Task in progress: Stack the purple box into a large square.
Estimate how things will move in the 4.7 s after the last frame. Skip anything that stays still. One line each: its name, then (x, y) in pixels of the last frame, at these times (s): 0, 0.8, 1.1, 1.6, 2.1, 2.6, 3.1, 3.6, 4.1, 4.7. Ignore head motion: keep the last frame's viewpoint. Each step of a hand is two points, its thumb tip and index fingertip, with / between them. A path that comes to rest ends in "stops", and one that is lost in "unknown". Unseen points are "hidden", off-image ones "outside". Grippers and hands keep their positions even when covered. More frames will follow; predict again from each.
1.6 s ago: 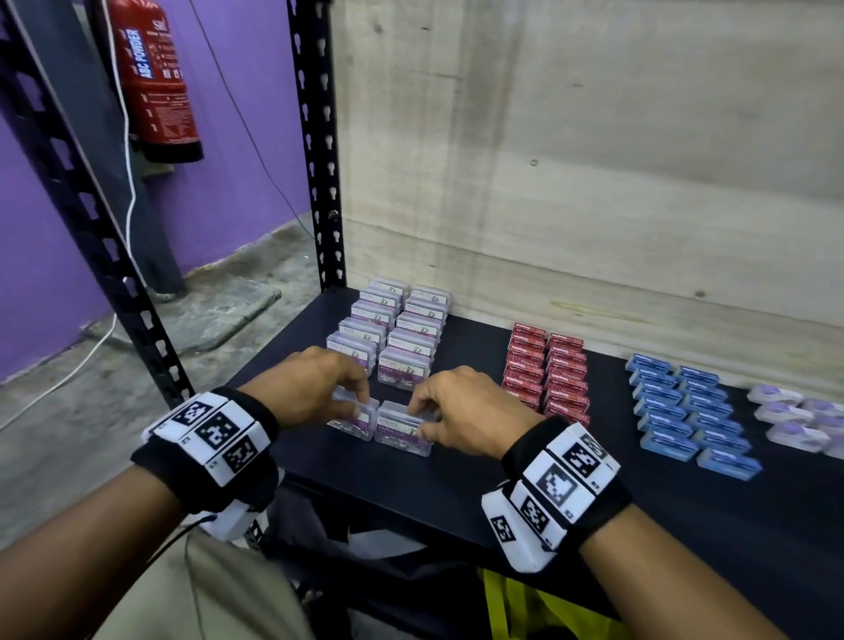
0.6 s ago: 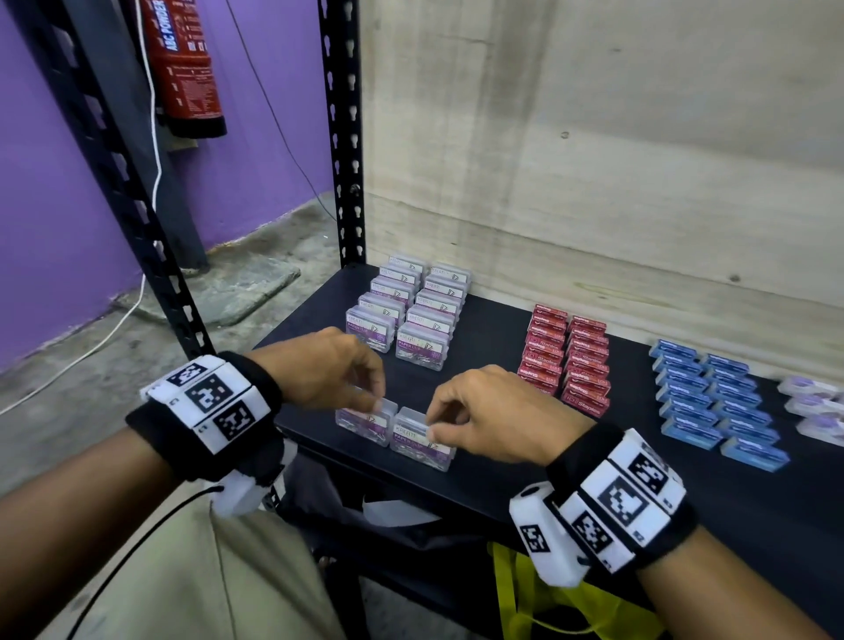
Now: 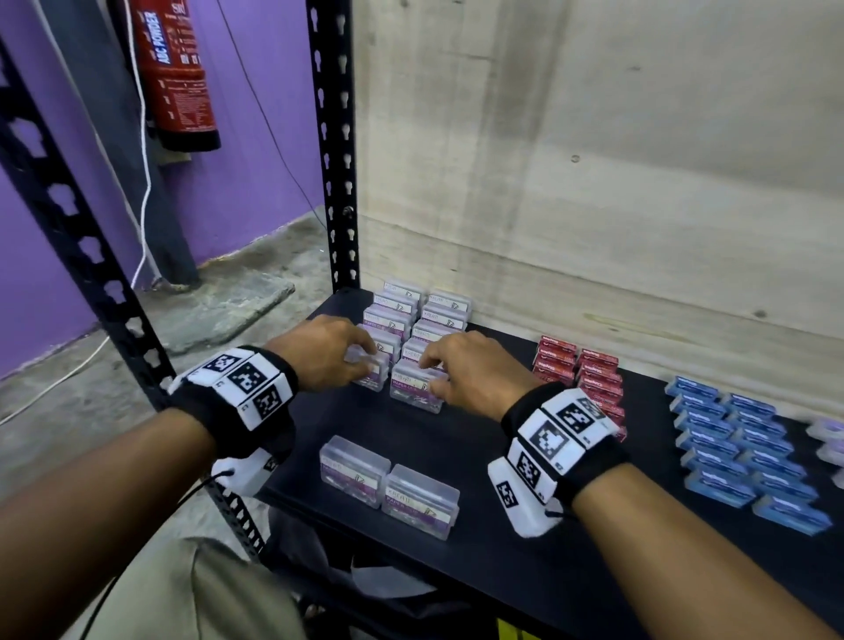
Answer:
clear purple-label box: (369, 367) (374, 418) (372, 437) (369, 449) stops
clear purple-label box: (417, 385) (426, 432) (429, 453) (429, 468) stops
clear purple-label box: (380, 339) (380, 339) (380, 339) (380, 339) (377, 346) (382, 357) (387, 400) (383, 424) stops
clear purple-label box: (422, 352) (422, 352) (422, 352) (422, 352) (424, 362) (426, 373) (437, 425) (439, 445) stops
left hand: (373, 368)/(374, 355) (381, 417)/(385, 408) (378, 440)/(387, 430) (376, 452)/(386, 438) (383, 349)/(386, 325) (384, 355)/(393, 345) (392, 400)/(405, 385) (395, 430)/(407, 412) (394, 438)/(411, 422) (394, 329)/(400, 304)
right hand: (426, 384)/(420, 364) (444, 428)/(425, 415) (443, 451)/(428, 438) (445, 469)/(430, 458) (440, 366)/(433, 353) (444, 369)/(427, 357) (451, 417)/(434, 409) (451, 445)/(437, 437) (452, 450)/(436, 441) (449, 345)/(441, 325)

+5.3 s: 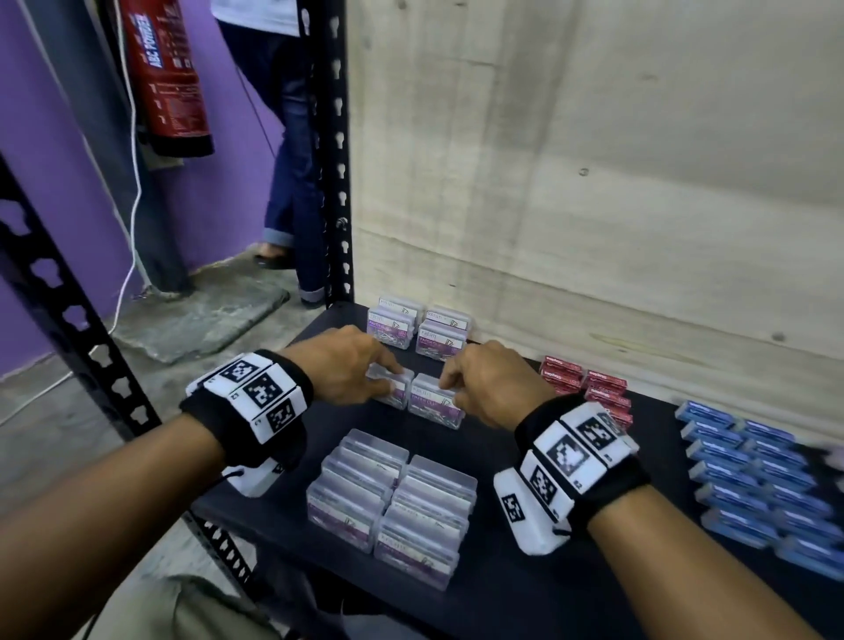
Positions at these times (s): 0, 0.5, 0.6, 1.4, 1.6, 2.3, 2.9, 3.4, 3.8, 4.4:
clear purple-label box: (389, 384) (387, 424) (387, 429) stops
clear purple-label box: (437, 400) (441, 444) (442, 450) (447, 459) stops
clear purple-label box: (389, 327) (389, 327) (389, 327) (389, 327) (394, 325) (398, 356) (398, 406) (397, 421) stops
clear purple-label box: (440, 342) (440, 342) (440, 342) (440, 342) (440, 340) (444, 371) (453, 425) (453, 437) stops
left hand: (395, 386)/(406, 371) (402, 434)/(408, 415) (402, 441)/(410, 423) (406, 371)/(409, 358) (402, 333)/(406, 304) (404, 352)/(411, 343) (409, 412)/(417, 401) (410, 430)/(418, 415) (414, 402)/(420, 397) (411, 320)/(409, 289)
right hand: (461, 400)/(437, 385) (474, 443)/(444, 432) (478, 449)/(445, 439) (451, 393)/(449, 386) (456, 343)/(452, 329) (464, 364)/(449, 356) (484, 420)/(458, 419) (487, 436)/(458, 432) (472, 430)/(464, 434) (455, 318)/(446, 298)

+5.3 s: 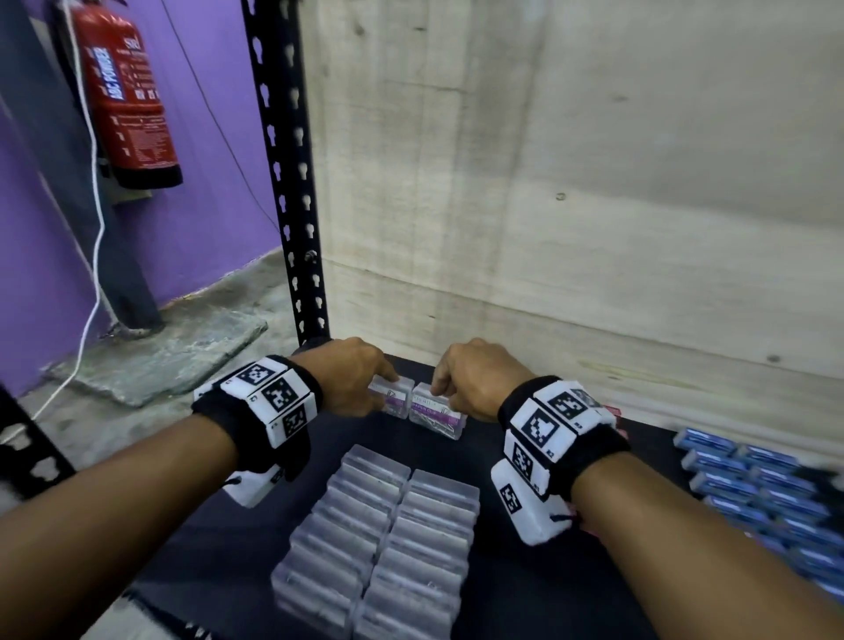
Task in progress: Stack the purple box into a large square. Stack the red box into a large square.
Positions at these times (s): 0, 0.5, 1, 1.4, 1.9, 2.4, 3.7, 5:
clear purple-label box: (389, 395) (396, 449) (396, 476) (399, 484) (381, 535) stops
clear purple-label box: (438, 410) (448, 467) (452, 487) (455, 489) (432, 533) stops
red staples boxes: hidden hidden hidden hidden (553, 487) (553, 487) (553, 487) (569, 577)
red staples boxes: hidden hidden hidden hidden (621, 518) (621, 518) hidden (614, 577)
left hand: (384, 400)/(398, 378) (394, 444)/(402, 420) (390, 467)/(402, 443) (398, 471)/(406, 448) outside/(410, 435) (298, 633)/(397, 440) (468, 549)/(506, 438) (556, 568)/(562, 550)
right hand: (451, 400)/(433, 391) (466, 451)/(437, 442) (477, 462)/(439, 466) (474, 464)/(441, 459) outside/(422, 447) outside/(424, 459) (534, 517)/(538, 463) (628, 580)/(624, 562)

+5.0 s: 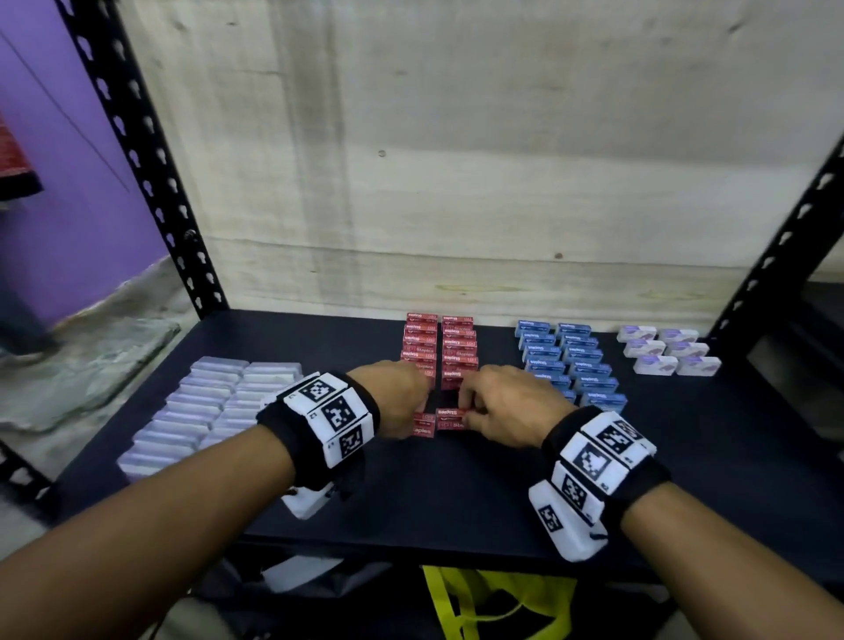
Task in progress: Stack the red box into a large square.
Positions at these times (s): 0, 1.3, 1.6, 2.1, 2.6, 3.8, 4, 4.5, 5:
red staples boxes: (421, 425) (404, 487) (396, 485) (396, 485) (396, 485) (401, 489) (405, 488) (397, 488) (397, 488)
red staples boxes: (452, 418) (444, 489) stops
red staples boxes: (418, 373) (418, 373) (418, 373) (419, 381) (394, 428) (396, 472) (407, 472) (398, 471) (398, 471)
red staples boxes: (458, 377) (458, 377) (458, 377) (458, 381) (458, 439) (449, 475) stops
left hand: (408, 419)/(416, 410) (403, 493)/(406, 470) (416, 407)/(413, 388) (408, 377)/(414, 366) (379, 428)/(391, 415) (397, 505)/(402, 472) (408, 503)/(413, 469) (424, 421)/(418, 391) (412, 362)/(412, 348)
right hand: (459, 416)/(458, 408) (443, 494)/(450, 477) (457, 413)/(463, 400) (472, 382)/(470, 371) (469, 444)/(468, 435) (445, 508)/(439, 474) (444, 503)/(433, 472) (457, 421)/(458, 397) (478, 366)/(474, 357)

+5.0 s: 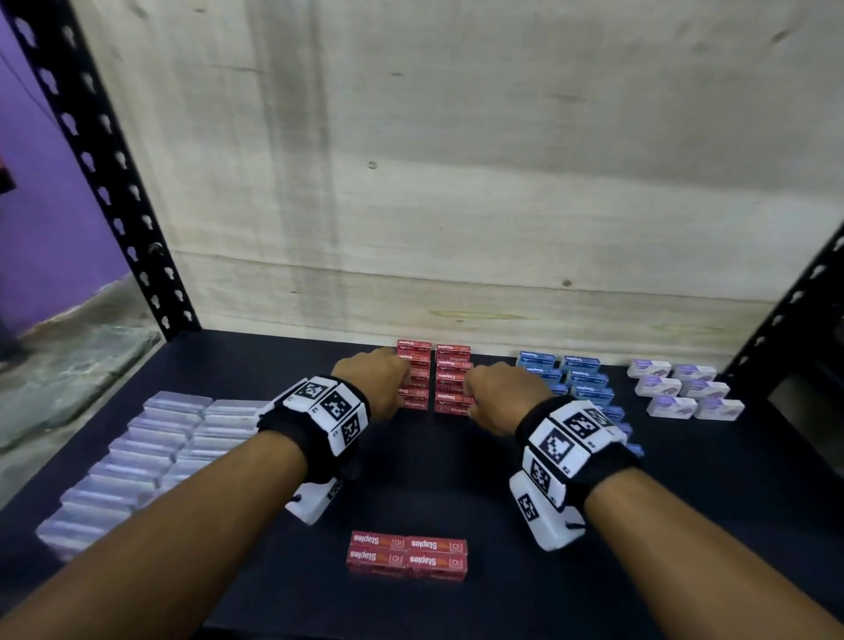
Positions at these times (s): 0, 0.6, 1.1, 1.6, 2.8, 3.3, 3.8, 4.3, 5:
red staples boxes: (413, 397) (388, 474) (372, 521) (375, 526) (382, 525) stops
red staples boxes: (454, 402) (450, 501) (449, 531) (445, 531) stops
red staples boxes: (414, 376) (414, 376) (414, 376) (414, 376) (412, 377) (412, 383) (388, 479) (374, 511) (385, 512)
red staples boxes: (452, 381) (452, 381) (452, 381) (452, 381) (453, 382) (450, 386) (444, 493) (451, 520) (441, 518)
left hand: (402, 399)/(402, 382) (378, 475)/(384, 464) (360, 526)/(372, 511) (358, 515)/(387, 515) (401, 379)/(408, 362) (399, 384)/(401, 372) (376, 478)/(382, 467) (348, 506)/(378, 506) (369, 506)/(399, 502)
right hand: (476, 406)/(471, 393) (464, 502)/(462, 492) (472, 545)/(464, 528) (471, 535)/(451, 529) (471, 388)/(465, 373) (468, 391)/(468, 384) (456, 499)/(452, 483) (479, 525)/(457, 515) (466, 524)/(444, 516)

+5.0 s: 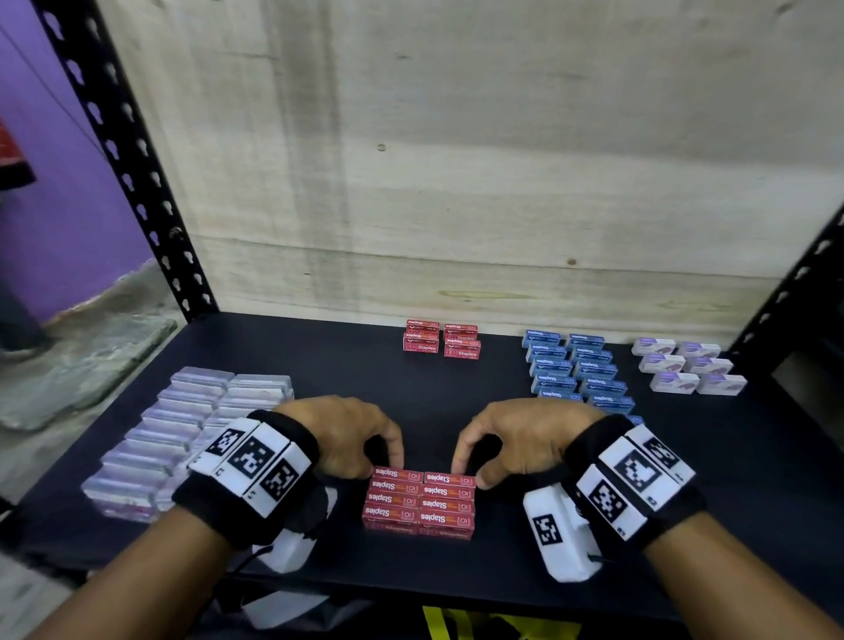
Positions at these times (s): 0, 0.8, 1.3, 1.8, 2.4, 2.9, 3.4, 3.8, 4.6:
red staples boxes: (421, 342) (421, 342) (424, 343) (417, 388) (393, 463) (397, 463) stops
red staples boxes: (462, 347) (462, 347) (460, 348) (454, 391) (458, 472) (454, 470) stops
left hand: (382, 469)/(410, 465) (418, 351)/(423, 336) (406, 342)/(414, 330) (397, 395)/(402, 380) (366, 467)/(385, 452) (374, 462)/(399, 458) (380, 465)/(406, 460) (392, 439)/(401, 427) (403, 328)/(411, 319)
right hand: (473, 486)/(452, 479) (468, 361)/(465, 347) (482, 344)/(473, 337) (472, 400)/(470, 391) (479, 486)/(470, 474) (479, 475)/(453, 468) (472, 473)/(448, 468) (476, 452)/(454, 440) (480, 334)/(481, 334)

